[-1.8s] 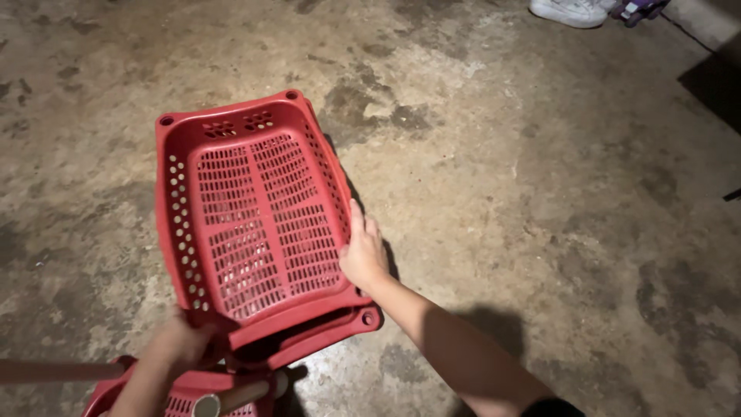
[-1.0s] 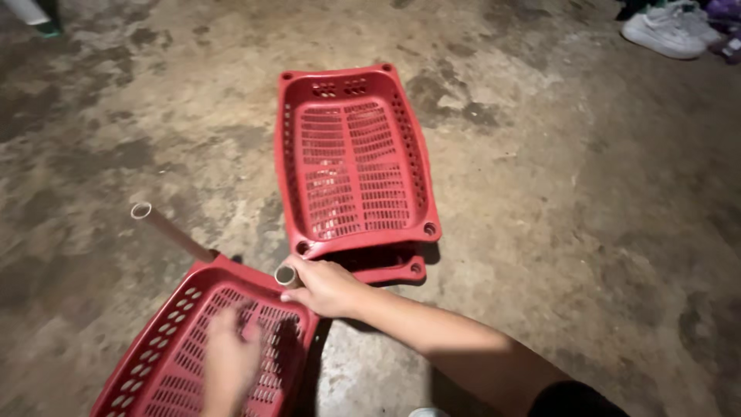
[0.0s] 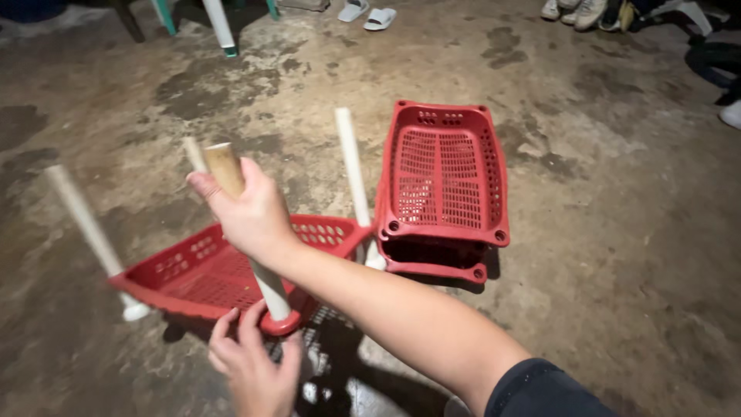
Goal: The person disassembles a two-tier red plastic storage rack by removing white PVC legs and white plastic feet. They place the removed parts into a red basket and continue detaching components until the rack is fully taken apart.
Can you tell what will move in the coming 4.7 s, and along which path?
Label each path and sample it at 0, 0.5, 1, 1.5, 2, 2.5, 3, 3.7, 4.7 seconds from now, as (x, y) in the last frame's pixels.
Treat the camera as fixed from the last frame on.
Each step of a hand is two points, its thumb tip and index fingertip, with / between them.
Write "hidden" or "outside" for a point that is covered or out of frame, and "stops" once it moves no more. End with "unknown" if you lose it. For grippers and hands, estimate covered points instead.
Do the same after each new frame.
red plastic basket tray with feet: (232, 276) (211, 289) (176, 293) (213, 301) (194, 304) (178, 293) (184, 294) (177, 299) (194, 294)
white PVC leg: (249, 232) (263, 246) (250, 263) (223, 252) (235, 249) (245, 253) (206, 243) (198, 248) (187, 250)
white PVC leg: (352, 168) (371, 221) (341, 206) (346, 203) (333, 204) (340, 197) (320, 177) (309, 178) (323, 177)
white PVC leg: (196, 156) (222, 197) (150, 185) (184, 202) (156, 210) (141, 183) (133, 191) (118, 201) (133, 152)
white PVC leg: (85, 220) (103, 201) outside (51, 232) (13, 238) outside outside outside (10, 237)
white plastic foot: (375, 257) (347, 284) (315, 314) (342, 305) (333, 300) (329, 289) (326, 277) (317, 277) (330, 275)
left hand: (295, 338)/(253, 303) (285, 331)/(224, 315) (271, 338)/(220, 336) (253, 339)/(215, 329) (275, 335)/(225, 331) (276, 329)/(226, 333) (245, 335)/(209, 329) (245, 330)/(202, 332) (258, 330)/(204, 331)
right hand: (196, 178)/(212, 181) (227, 176)/(249, 196) (209, 204)/(220, 217) (183, 247)/(208, 249) (199, 231)/(215, 235) (201, 241)/(217, 246) (164, 278)/(198, 273) (178, 319)/(216, 283) (194, 328)/(207, 289)

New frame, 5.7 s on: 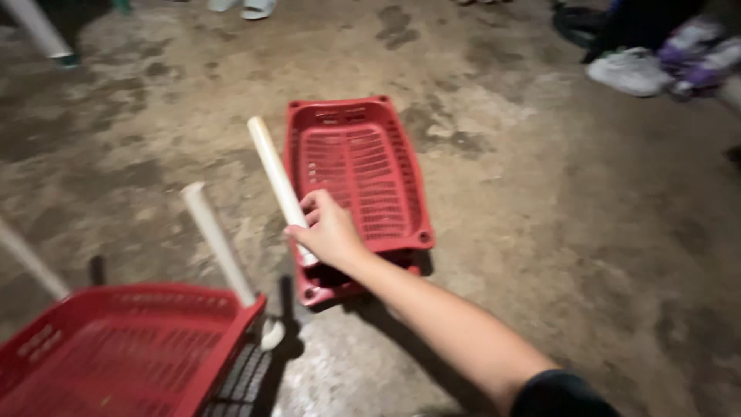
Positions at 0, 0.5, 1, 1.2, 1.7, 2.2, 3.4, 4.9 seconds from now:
red plastic basket tray with feet: hidden hidden (137, 343) (143, 333) (82, 346) (23, 382) outside (32, 402)
white PVC leg: (281, 189) (331, 182) (336, 178) stops
white PVC leg: hidden hidden (200, 217) (186, 186) (154, 195) (85, 269) (18, 332) (29, 341)
white PVC leg: hidden hidden (126, 201) (147, 187) (179, 208) (217, 232) (204, 233) (185, 220)
white PVC leg: hidden hidden outside (7, 259) (56, 235) (87, 242) hidden hidden
white plastic foot: hidden hidden (284, 331) (281, 307) (226, 349) outside outside outside
right hand: (287, 230)/(306, 206) (327, 202)/(342, 188) (225, 232)/(222, 225) (226, 223)/(211, 239) (173, 239)/(173, 252) (77, 321)/(84, 321) outside (49, 413)/(101, 374)

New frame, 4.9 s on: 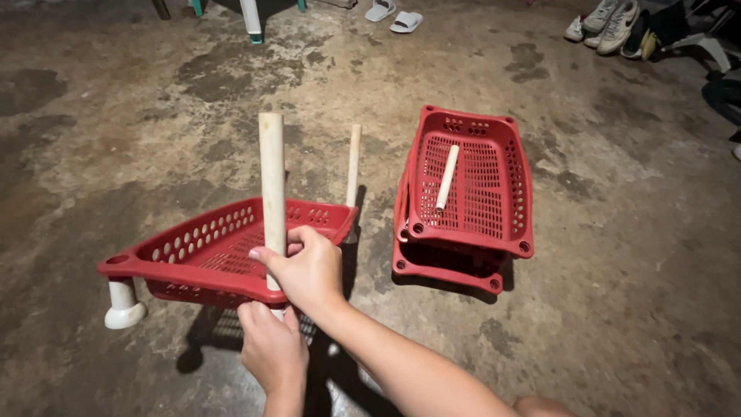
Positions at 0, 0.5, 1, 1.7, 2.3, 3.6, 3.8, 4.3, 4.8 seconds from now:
red plastic basket tray with feet: (232, 253) (246, 253) (254, 263) (253, 280) (289, 251) (260, 258) (256, 259) (207, 285) (243, 270)
white PVC leg: (273, 200) (273, 239) (278, 289) (296, 277) (406, 211) (462, 178) stops
white PVC leg: (353, 166) (362, 168) (357, 165) (345, 182) (358, 172) (364, 200) (342, 245) (293, 267) (306, 266)
white PVC leg: hidden (277, 136) (269, 143) (256, 152) (282, 139) (299, 167) (301, 170) (319, 200) (378, 219)
white plastic foot: (278, 314) hidden hidden hidden hidden hidden hidden (129, 377) (129, 377)
left hand: (293, 306)/(267, 313) (289, 327)/(263, 323) (290, 349)/(267, 345) (281, 370)/(264, 375) (422, 226)/(411, 217) unknown
right hand: (257, 256)/(284, 247) (256, 295)/(276, 270) (274, 323)/(262, 296) (292, 291)/(303, 269) (432, 220)/(417, 226) (351, 229)/(366, 190) (331, 259)/(332, 240) (272, 250)/(290, 247) (288, 202)/(298, 218)

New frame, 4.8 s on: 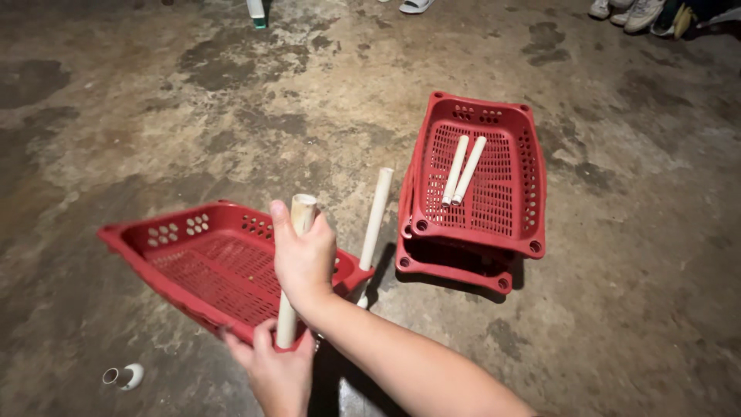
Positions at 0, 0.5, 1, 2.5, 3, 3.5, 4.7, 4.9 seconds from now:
red plastic basket tray with feet: (232, 272) (258, 269) (235, 256) (233, 263) (229, 270) stops
white PVC leg: (294, 272) (266, 266) (275, 256) (307, 198) (346, 199) (437, 177) stops
white PVC leg: (375, 219) (395, 218) (376, 213) (352, 288) (312, 298) (312, 298) (312, 298) (316, 292)
left hand: (310, 328)/(275, 319) (300, 329)/(271, 324) (295, 316)/(266, 311) (255, 346)/(232, 344) (281, 278)/(273, 266) (445, 225)/(431, 208) (367, 257)/(362, 225) (359, 270)/(360, 247)
right hand: (275, 204)/(288, 219) (235, 227)/(247, 219) (257, 251)/(289, 235) (309, 224)/(305, 182) (340, 207)/(353, 176) (437, 195)/(443, 178) (363, 278)/(349, 239) (338, 305)/(323, 274)

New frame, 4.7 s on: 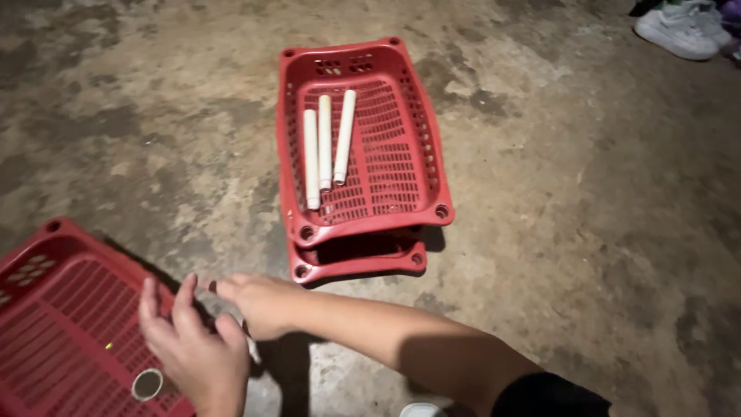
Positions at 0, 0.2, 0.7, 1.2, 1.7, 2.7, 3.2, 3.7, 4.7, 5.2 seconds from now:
red plastic basket tray with feet: (93, 336) (93, 336) (87, 355) (100, 369) (51, 359) outside outside (4, 352) (114, 354) (120, 339)
white PVC leg: (156, 382) (170, 367) (119, 387) (9, 414) outside outside outside outside (141, 253) (300, 152)
left hand: (216, 310)/(190, 274) (206, 335)/(193, 309) (201, 402)/(157, 387) (198, 409)/(151, 411) outside outside outside (136, 416)/outside (238, 398)/(194, 367) (295, 222)/(288, 208)
right hand: (236, 322)/(202, 278) (211, 366)/(181, 333) (137, 399)/(115, 377) outside outside outside outside outside (137, 299)/(143, 254) (285, 186)/(294, 172)

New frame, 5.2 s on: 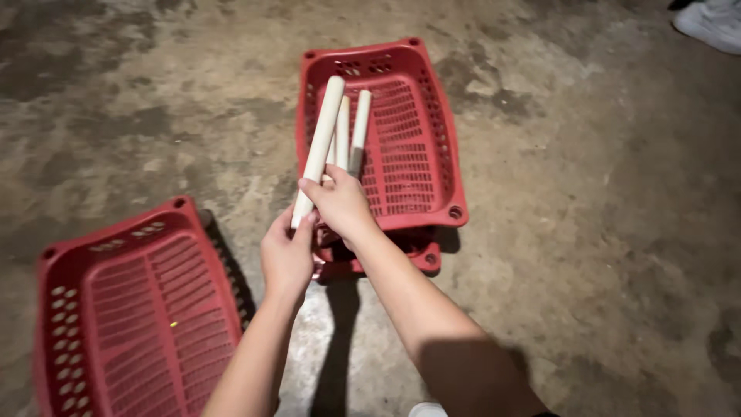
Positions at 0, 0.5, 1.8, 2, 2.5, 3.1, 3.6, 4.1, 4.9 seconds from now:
red plastic basket tray with feet: (145, 324) (145, 324) (140, 329) (149, 323) (153, 320) (141, 325) (141, 331) (141, 343) (141, 343)
white PVC leg: (318, 151) (358, 145) (327, 158) stops
white plastic foot: outside outside outside outside outside outside outside (127, 363) (306, 204)
left hand: (312, 217)/(306, 204) (364, 215)/(341, 190) outside outside outside outside outside (139, 343)/(135, 336) (303, 241)/(291, 214)
right hand: (303, 183)/(312, 170) (356, 173)/(374, 148) outside outside outside outside outside (151, 383)/(108, 346) (304, 218)/(316, 189)

